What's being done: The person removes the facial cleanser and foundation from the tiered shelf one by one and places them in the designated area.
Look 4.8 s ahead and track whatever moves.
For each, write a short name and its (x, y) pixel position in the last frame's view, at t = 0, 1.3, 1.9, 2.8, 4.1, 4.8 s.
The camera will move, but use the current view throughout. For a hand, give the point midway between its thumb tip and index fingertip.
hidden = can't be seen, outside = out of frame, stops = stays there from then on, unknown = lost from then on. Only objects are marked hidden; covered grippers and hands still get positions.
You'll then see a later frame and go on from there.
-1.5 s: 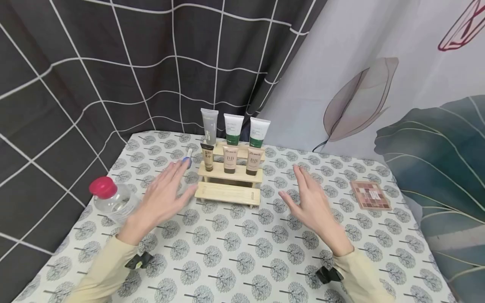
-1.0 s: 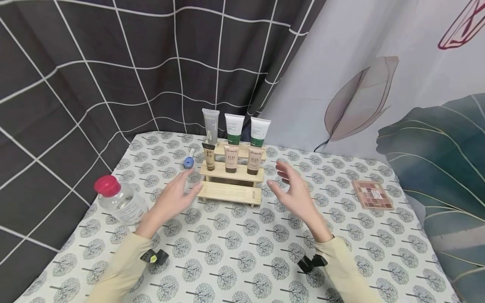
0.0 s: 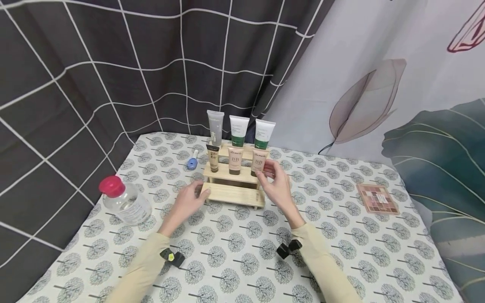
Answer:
beige BB cream tube with black cap: (258, 162) (275, 168) (282, 181) (275, 199) (279, 202) (279, 202)
right hand: (263, 167) (278, 174) (286, 188) (281, 205) (281, 184) (263, 169)

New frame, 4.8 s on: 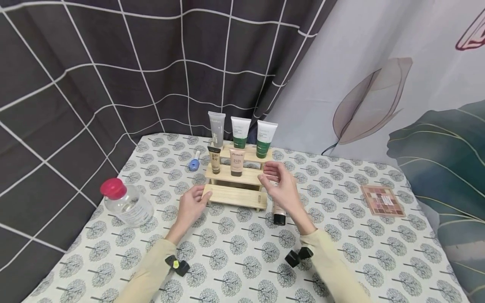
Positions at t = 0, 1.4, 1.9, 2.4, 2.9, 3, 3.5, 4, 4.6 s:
beige BB cream tube with black cap: (237, 162) (237, 162) (242, 163) (256, 164) (266, 168) (268, 170) (281, 179) (295, 188) (297, 205)
right hand: (265, 171) (239, 167) (245, 168) (258, 170) (268, 174) (271, 175) (284, 185) (298, 196) (302, 211)

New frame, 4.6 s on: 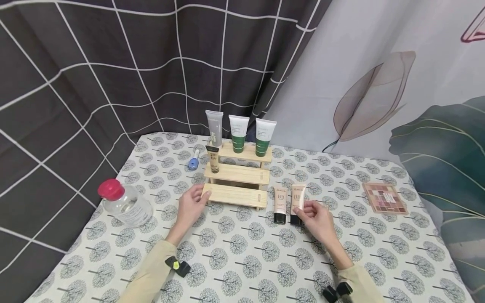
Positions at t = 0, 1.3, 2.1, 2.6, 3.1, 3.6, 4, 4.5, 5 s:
small gold and black foundation tube: (214, 159) (214, 159) (214, 159) (214, 159) (214, 159) (214, 159) (213, 159) (220, 160) (230, 161)
right hand: (302, 210) (306, 203) (275, 186) (251, 178) (234, 171) (220, 166) (214, 163) (220, 165) (232, 166)

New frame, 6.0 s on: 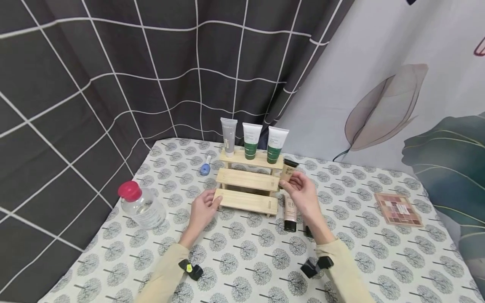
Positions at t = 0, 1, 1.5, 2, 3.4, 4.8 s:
small gold and black foundation tube: (287, 173) (336, 198) (337, 213) (332, 220) (337, 214) (337, 214)
white and green facial cleanser tube: (276, 145) (276, 145) (276, 145) (276, 145) (276, 145) (286, 142)
right hand: (286, 178) (333, 202) (338, 221) (337, 226) (304, 153) (286, 150)

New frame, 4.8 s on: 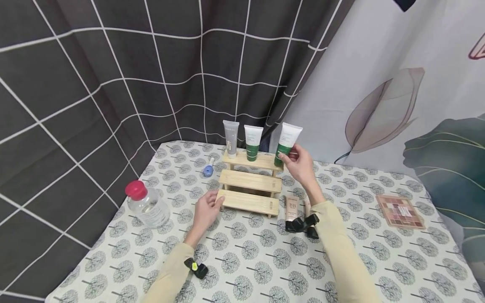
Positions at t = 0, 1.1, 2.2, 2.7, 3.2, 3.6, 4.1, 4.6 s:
white and green facial cleanser tube: (286, 144) (299, 166) (292, 177) (294, 178) stops
right hand: (287, 152) (302, 173) (297, 182) (303, 182) (308, 172) (302, 162) (280, 153) (258, 150)

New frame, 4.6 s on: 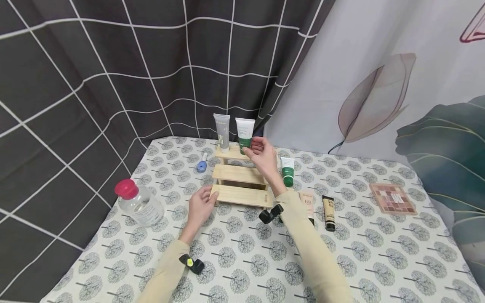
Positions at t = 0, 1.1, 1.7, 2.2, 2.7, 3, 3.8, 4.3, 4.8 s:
white and green facial cleanser tube: (245, 136) (247, 134) (262, 134) (284, 134) (307, 138) (313, 145) (312, 166) (307, 173) (306, 175)
right hand: (251, 144) (249, 143) (262, 143) (282, 143) (305, 150) (312, 156) (314, 176) (310, 182) (313, 180)

